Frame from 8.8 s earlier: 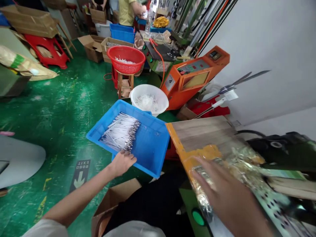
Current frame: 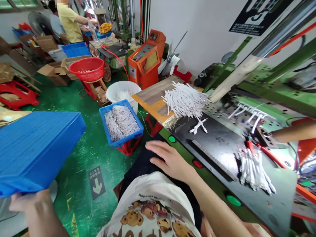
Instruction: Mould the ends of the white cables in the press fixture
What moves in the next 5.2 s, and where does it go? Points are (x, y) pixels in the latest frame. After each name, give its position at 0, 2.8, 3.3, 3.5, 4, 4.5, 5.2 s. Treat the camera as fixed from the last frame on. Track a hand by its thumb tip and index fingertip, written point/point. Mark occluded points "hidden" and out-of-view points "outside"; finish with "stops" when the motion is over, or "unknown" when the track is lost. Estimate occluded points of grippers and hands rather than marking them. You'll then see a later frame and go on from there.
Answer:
few loose white cables: (199, 125) (210, 124) (250, 138) (278, 148) outside outside outside
right hand: (149, 157)/(142, 147) outside outside outside outside outside outside

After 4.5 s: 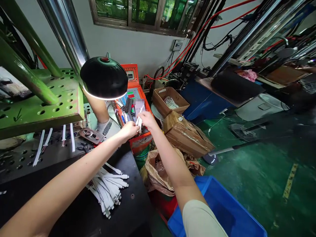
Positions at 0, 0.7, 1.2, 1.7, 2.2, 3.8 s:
small bundle of moulded white cables: (106, 188) (106, 188) (106, 188) (114, 181) (122, 204) (87, 205)
left hand: (143, 128)/(140, 129) (116, 194)/(121, 190) unknown
right hand: (138, 114)/(138, 119) (134, 121)/(137, 123) (93, 190)/(101, 162) (120, 192)/(118, 175) (115, 196)/(117, 190) (85, 211)/(85, 203)

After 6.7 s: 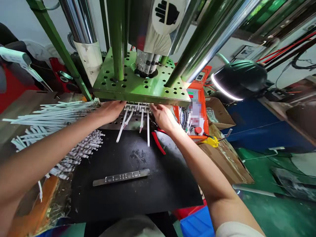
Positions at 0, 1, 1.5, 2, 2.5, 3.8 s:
slotted metal bar: (138, 109) (127, 163) (128, 166) stops
white plastic sprue: hidden (125, 136) (146, 144) (148, 138) (220, 171) hidden
pair of moulded white cables: (145, 125) (145, 184) (145, 184) (145, 184) (145, 184) (144, 150)
pair of moulded white cables: (124, 123) (120, 172) (116, 185) (116, 185) (116, 185) (134, 149)
left hand: (120, 113)/(124, 109) (110, 167)/(110, 169) (123, 142)/(130, 132) (138, 132)/(139, 132) unknown
right hand: (154, 109)/(149, 109) (132, 124)/(126, 122) (149, 126)/(147, 124) (162, 132)/(154, 127) (232, 171)/(227, 164) (140, 147)/(143, 151)

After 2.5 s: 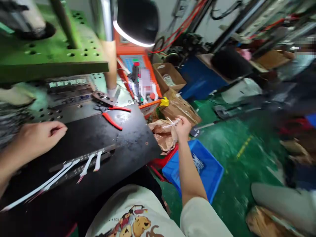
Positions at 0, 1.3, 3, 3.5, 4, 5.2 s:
pair of moulded white cables: (92, 165) (82, 135) (211, 168) hidden hidden hidden
pair of moulded white cables: (47, 183) (69, 138) hidden hidden (88, 133) (87, 130)
right hand: (179, 120)/(177, 116) (73, 133)/(88, 136) (205, 166)/(207, 166) unknown

